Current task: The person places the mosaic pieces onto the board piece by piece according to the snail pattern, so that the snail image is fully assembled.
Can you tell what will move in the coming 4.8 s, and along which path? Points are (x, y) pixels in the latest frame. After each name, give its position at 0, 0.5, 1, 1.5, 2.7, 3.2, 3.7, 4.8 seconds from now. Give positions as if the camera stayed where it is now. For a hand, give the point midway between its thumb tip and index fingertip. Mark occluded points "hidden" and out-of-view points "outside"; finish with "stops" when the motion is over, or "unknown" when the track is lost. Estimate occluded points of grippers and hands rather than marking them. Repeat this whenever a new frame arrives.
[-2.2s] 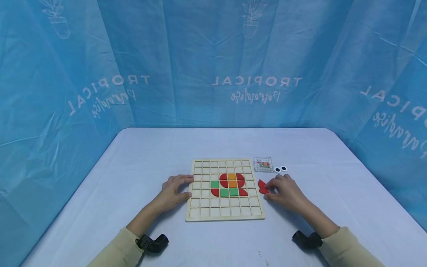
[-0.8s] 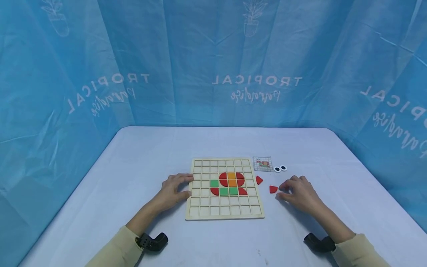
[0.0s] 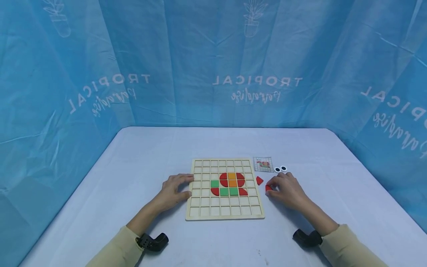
red quarter-circle mosaic piece: (268, 188) (235, 172) (215, 171) (214, 174) stops
red quarter-circle mosaic piece: (260, 180) (260, 180) (260, 180) (260, 180) (260, 180) (260, 180) (259, 181) (243, 175)
right hand: (261, 188) (229, 174) (209, 172) (208, 175) (220, 167) (252, 177) (253, 181) (238, 175)

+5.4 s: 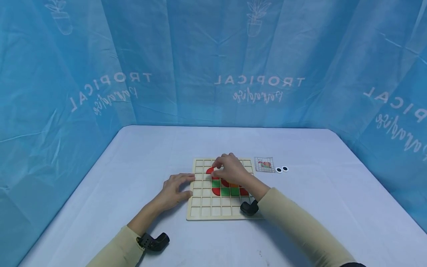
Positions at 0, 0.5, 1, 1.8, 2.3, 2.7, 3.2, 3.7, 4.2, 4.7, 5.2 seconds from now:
black and white eye piece: (285, 168) (285, 168) (285, 168) (285, 168) (285, 169) (285, 169) (285, 169) (284, 166) (250, 167) (221, 164) (215, 166)
right hand: (208, 171) (204, 174) (205, 176) (235, 163) (272, 163) (279, 167) (279, 169) (278, 167) (244, 168) (215, 166) (210, 167)

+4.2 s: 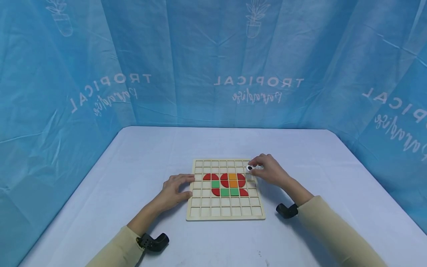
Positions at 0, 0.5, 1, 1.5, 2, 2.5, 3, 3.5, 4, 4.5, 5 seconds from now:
black and white eye piece: (250, 168) (220, 165) (215, 166) stops
black and white eye piece: (278, 170) (278, 170) (278, 170) (278, 170) (278, 170) (278, 170) (278, 170) (278, 170) (278, 171) (265, 166) (225, 164)
right hand: (244, 168) (215, 166) (209, 167) (210, 169) (217, 164) (252, 161) (270, 168) (273, 170) (273, 171) (260, 167) (220, 165)

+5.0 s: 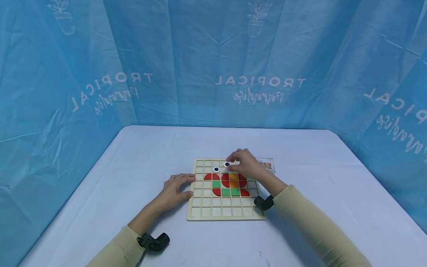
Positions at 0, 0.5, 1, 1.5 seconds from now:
black and white eye piece: (227, 164) (207, 164) (208, 168) (208, 169)
right hand: (221, 165) (202, 165) stops

